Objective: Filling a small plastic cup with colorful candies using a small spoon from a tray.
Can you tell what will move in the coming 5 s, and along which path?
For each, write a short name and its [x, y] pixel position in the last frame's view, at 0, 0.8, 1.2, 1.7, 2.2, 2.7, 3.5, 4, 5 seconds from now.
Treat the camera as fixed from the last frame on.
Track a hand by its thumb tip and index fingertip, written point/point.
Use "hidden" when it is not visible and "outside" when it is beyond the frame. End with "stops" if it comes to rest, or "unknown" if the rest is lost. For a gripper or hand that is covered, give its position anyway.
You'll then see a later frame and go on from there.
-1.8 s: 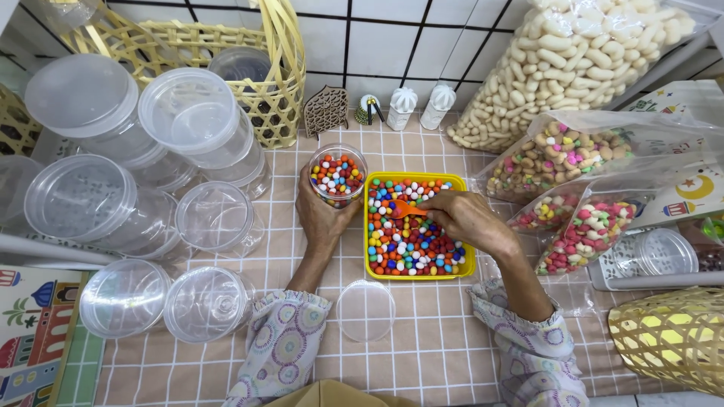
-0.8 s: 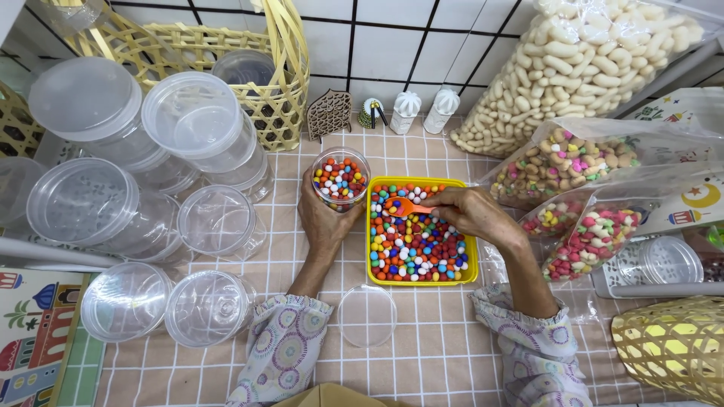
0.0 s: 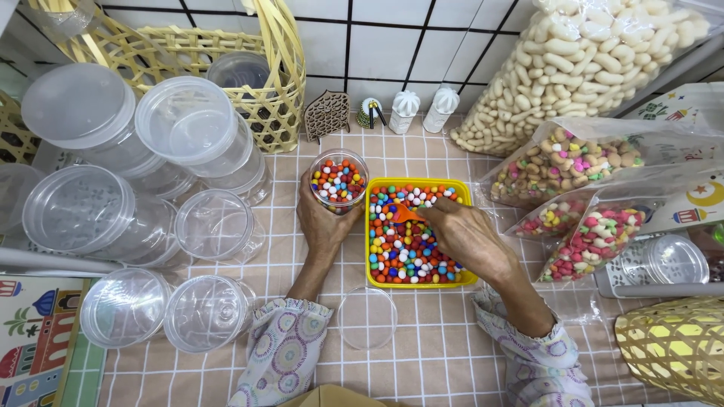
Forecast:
small orange plastic spoon: [409, 215] [414, 207] [407, 214] [405, 213] [405, 212] [406, 211] [410, 207] [376, 170] [445, 214]
right hand: [435, 218]/[418, 216] [436, 212]/[423, 208] [428, 222]/[418, 218] [421, 220]/[411, 215] [424, 218]/[413, 211] [424, 217]/[414, 209] [433, 215]/[423, 206] [399, 190]/[388, 177] [468, 217]/[454, 216]

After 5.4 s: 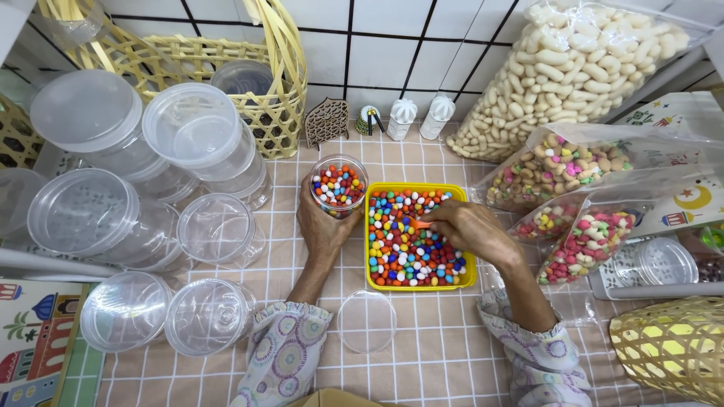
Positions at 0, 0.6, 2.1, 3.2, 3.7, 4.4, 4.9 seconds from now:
small orange plastic spoon: [422, 224] [422, 221] [413, 223] [416, 231] [417, 219] [404, 225] [407, 222]

